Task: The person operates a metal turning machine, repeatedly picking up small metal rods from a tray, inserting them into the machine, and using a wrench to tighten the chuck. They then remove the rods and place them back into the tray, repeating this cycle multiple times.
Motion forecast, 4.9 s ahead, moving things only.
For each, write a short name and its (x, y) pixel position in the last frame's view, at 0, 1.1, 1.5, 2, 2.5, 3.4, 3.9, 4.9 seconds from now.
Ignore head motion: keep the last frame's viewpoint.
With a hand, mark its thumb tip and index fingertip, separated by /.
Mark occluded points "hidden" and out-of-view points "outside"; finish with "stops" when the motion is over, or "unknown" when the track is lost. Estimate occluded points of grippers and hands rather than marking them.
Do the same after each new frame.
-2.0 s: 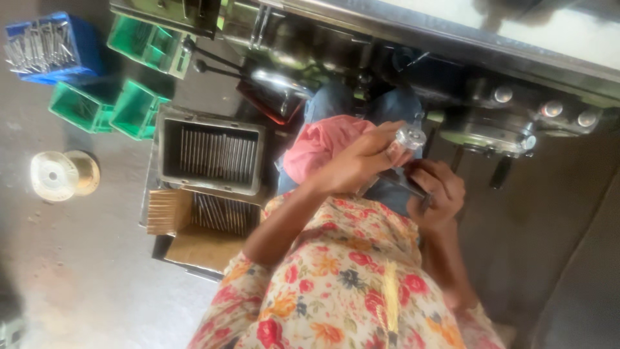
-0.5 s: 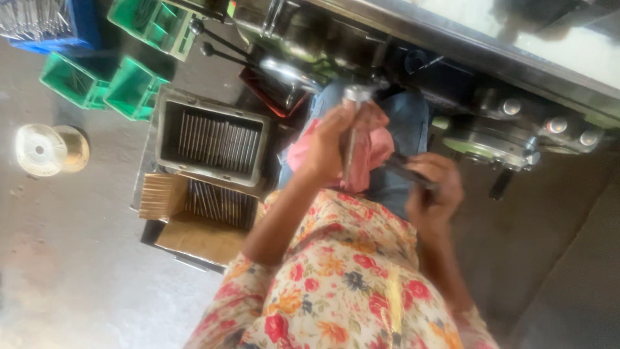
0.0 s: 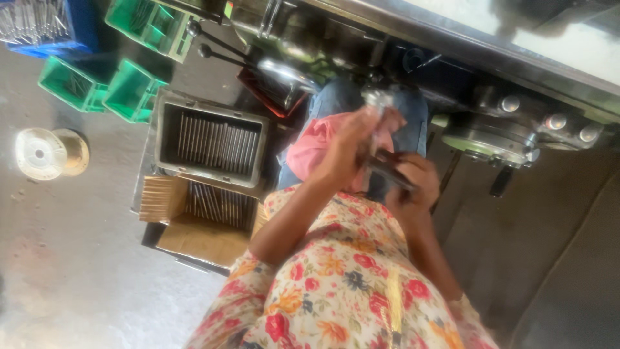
dark metal snap gauge: (391, 171) (406, 159) (422, 163) (408, 156) (398, 164) (398, 169) (373, 157) hidden
steel rod: (373, 141) (382, 136) (367, 131) (385, 139) (386, 141) (399, 136) (363, 138) (299, 109)
round metal clamp collar: (379, 99) (375, 91) (375, 88) (403, 101) (406, 113) (404, 128) (366, 131) (299, 107)
left hand: (367, 109)/(389, 114) (379, 124)/(390, 107) (365, 94)/(382, 111) (390, 101)/(419, 103) (394, 114)/(417, 115) (402, 145)/(408, 133) (363, 147)/(367, 133) (315, 109)/(309, 109)
right hand: (404, 169)/(401, 166) (406, 159)/(406, 154) (428, 159)/(427, 155) (419, 149)/(419, 145) (403, 153)/(409, 153) (396, 166)/(400, 155) (378, 178)/(375, 158) (447, 79)/(447, 79)

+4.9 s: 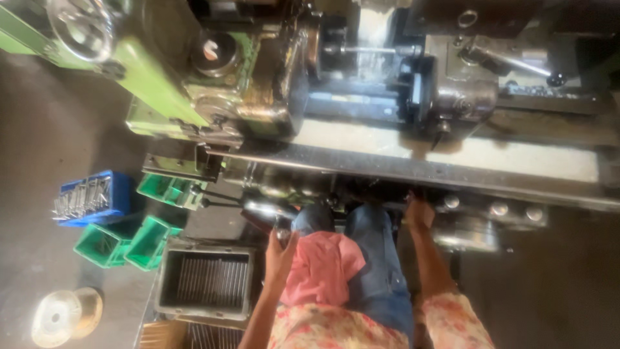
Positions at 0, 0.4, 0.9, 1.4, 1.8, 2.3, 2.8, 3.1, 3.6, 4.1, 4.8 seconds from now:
small metal wrench: hidden hidden (344, 254) (345, 267) (348, 272) (353, 267) (353, 266) (360, 252) (397, 227) (399, 250) (411, 251)
steel rod: (282, 236) (316, 242) (313, 258) (316, 264) (316, 267) (322, 272) (313, 260) (336, 245) hidden hidden hidden
round metal clamp collar: (282, 234) (316, 241) (313, 257) (316, 263) (316, 266) (322, 271) (313, 259) (340, 244) (381, 222) (379, 249) (394, 250)
left hand: (295, 233)/(291, 234) (333, 235)/(332, 243) (329, 249)/(328, 255) (330, 254)/(326, 262) (332, 256)/(321, 260) (335, 263)/(324, 268) (321, 250)/(325, 256) (349, 237)/(359, 241) (263, 262)/(259, 247) (247, 270)/(236, 269) (278, 326)/(268, 320)
right hand: (405, 189)/(406, 188) (356, 248)/(352, 243) (351, 251)/(348, 254) (352, 253)/(345, 258) (347, 257)/(343, 265) (353, 253)/(351, 266) (342, 259)/(346, 264) (356, 249)/(370, 249) (394, 229)/(404, 224) (393, 252)/(401, 249) (403, 251)/(411, 249)

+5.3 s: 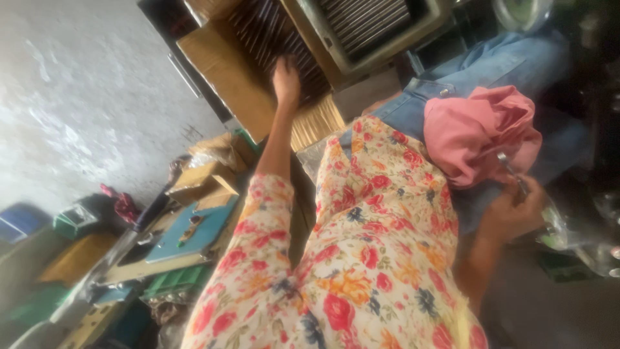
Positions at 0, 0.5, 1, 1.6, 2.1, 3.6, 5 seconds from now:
small metal wrench: (518, 180) (558, 165) (529, 174) hidden hidden hidden hidden
steel rod: hidden (527, 143) (527, 149) (525, 195) hidden outside outside
round metal clamp collar: (503, 158) (547, 144) (530, 145) (503, 176) hidden (599, 85) hidden
left hand: (294, 50)/(294, 49) (518, 155)/(546, 134) (517, 136)/(533, 137) (501, 197)/(546, 185) (522, 89)/(536, 83) (603, 110)/(582, 114) outside
right hand: (513, 176)/(518, 178) (554, 171)/(559, 168) (524, 174)/(534, 174) (506, 175)/(485, 180) (515, 139)/(504, 139) outside/(612, 177) outside

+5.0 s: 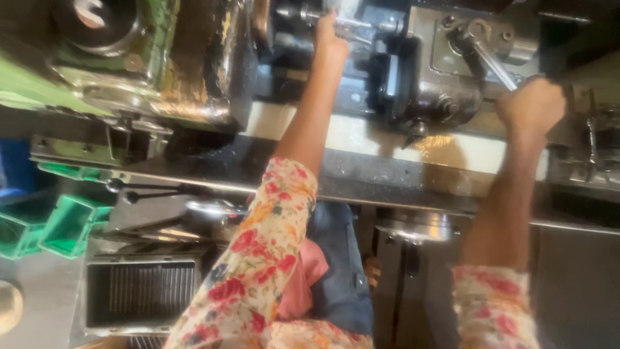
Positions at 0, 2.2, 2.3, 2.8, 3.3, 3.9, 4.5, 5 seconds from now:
steel rod: (347, 21) (334, 18) (301, 32) (229, 238) (264, 259) (271, 283) (270, 269) (161, 268)
steel rod: (351, 38) (341, 22) stops
round metal clamp collar: (305, 14) hidden (283, 6) (230, 229) (268, 245) (277, 264) (278, 240) (380, 234)
chrome tailstock lever with black knob: (496, 66) (514, 69) stops
left hand: outside outside outside (245, 231)/(241, 228) (288, 241)/(278, 246) (288, 258)/(284, 257) (270, 248)/(274, 252) (170, 262)/(170, 256)
right hand: (514, 100)/(529, 98) (429, 205)/(430, 211) (409, 187)/(414, 190) (328, 212)/(328, 212) (299, 236)/(293, 247) (304, 236)/(303, 246) (293, 250)/(293, 246) (385, 242)/(397, 240)

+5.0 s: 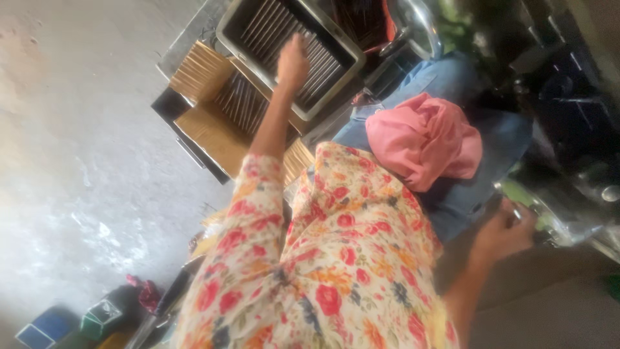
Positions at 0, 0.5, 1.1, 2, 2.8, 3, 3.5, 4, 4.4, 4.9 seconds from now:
small metal wrench: (515, 212) (490, 195) (495, 176) (504, 137) (485, 175) (481, 176) (452, 150) hidden hidden hidden
steel rod: hidden hidden hidden (460, 118) (461, 150) (465, 160) (447, 140) (392, 131) (423, 111) (441, 111)
round metal clamp collar: (499, 187) (476, 180) (489, 194) (488, 120) (473, 148) (471, 158) (461, 133) (417, 109) (438, 98) (451, 100)
left hand: (303, 42)/(305, 35) (316, 54)/(286, 26) (259, 98)/(239, 83) (460, 126)/(477, 96) (473, 157)/(491, 142) (469, 172)/(492, 151) (457, 149)/(468, 132) (426, 123)/(424, 116) (446, 110)/(443, 114) (465, 108)/(457, 117)
right hand: (506, 198)/(512, 206) (483, 189)/(492, 194) (499, 207)/(506, 211) (504, 136)/(506, 141) (484, 175)/(489, 172) (488, 186)/(474, 182) (461, 154)/(451, 164) (432, 146)/(445, 123) (466, 128)/(474, 125) (481, 127)/(488, 115)

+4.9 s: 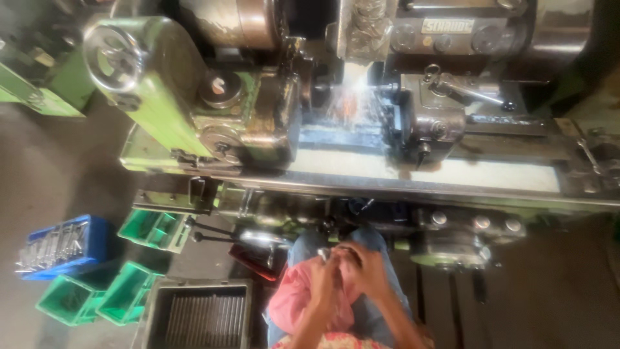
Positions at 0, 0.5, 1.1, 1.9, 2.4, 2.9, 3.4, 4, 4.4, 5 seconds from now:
steel rod: (356, 87) (356, 87) (356, 87) (356, 87) (356, 87) (356, 87) (356, 95) (362, 117) (353, 105) (359, 105)
steel rod: (325, 264) (330, 293) (334, 289) (337, 280) (321, 272) (354, 136) (373, 111) (367, 126) (350, 118) (356, 115)
round metal clamp collar: (324, 254) (332, 264) (341, 271) (337, 265) (322, 236) hidden hidden hidden (329, 121) (335, 120)
left hand: (335, 251)/(337, 258) (338, 265)/(332, 278) (352, 279)/(348, 280) (348, 270)/(348, 269) (331, 244)/(330, 247) (354, 100)/(355, 104) (361, 91)/(357, 88) (354, 102)/(352, 95) (338, 93)/(341, 96) (344, 92)/(342, 93)
right hand: (342, 253)/(339, 245) (357, 276)/(352, 263) (361, 283)/(360, 274) (360, 268)/(371, 266) (416, 239)/(422, 237) (486, 115)/(512, 105) (507, 125)/(520, 126) (511, 129)/(518, 129) (505, 122)/(515, 113) (510, 121)/(518, 117)

